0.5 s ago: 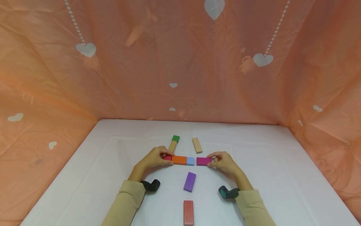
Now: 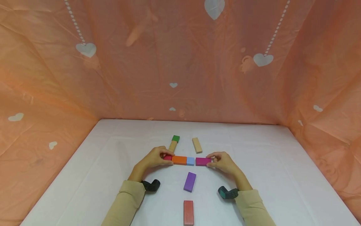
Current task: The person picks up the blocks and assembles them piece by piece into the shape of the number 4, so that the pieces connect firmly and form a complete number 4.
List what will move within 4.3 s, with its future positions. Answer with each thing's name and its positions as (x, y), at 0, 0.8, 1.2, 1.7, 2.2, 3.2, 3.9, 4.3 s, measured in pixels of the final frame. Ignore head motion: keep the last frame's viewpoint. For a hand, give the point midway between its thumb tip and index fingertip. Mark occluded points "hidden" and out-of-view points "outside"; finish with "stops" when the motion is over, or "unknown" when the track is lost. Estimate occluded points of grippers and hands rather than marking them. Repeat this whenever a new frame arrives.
right hand: (205, 162) (204, 162) (204, 162) (203, 162) (203, 160) (201, 148) (197, 141) (196, 140)

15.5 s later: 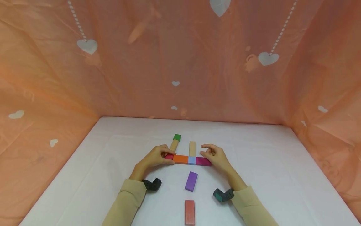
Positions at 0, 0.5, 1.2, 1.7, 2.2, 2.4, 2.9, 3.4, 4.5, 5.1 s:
right hand: (199, 150) (195, 165) (189, 178) (188, 181) (189, 183) (189, 183) (188, 183) (188, 182) (191, 181) (191, 180)

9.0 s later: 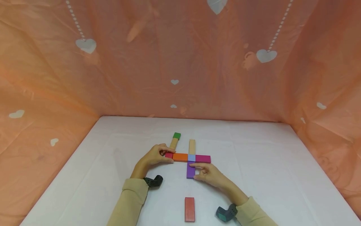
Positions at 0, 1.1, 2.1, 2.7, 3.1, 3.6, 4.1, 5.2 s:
right hand: (189, 172) (190, 172) (189, 181) (186, 199) (186, 204) (186, 210) stops

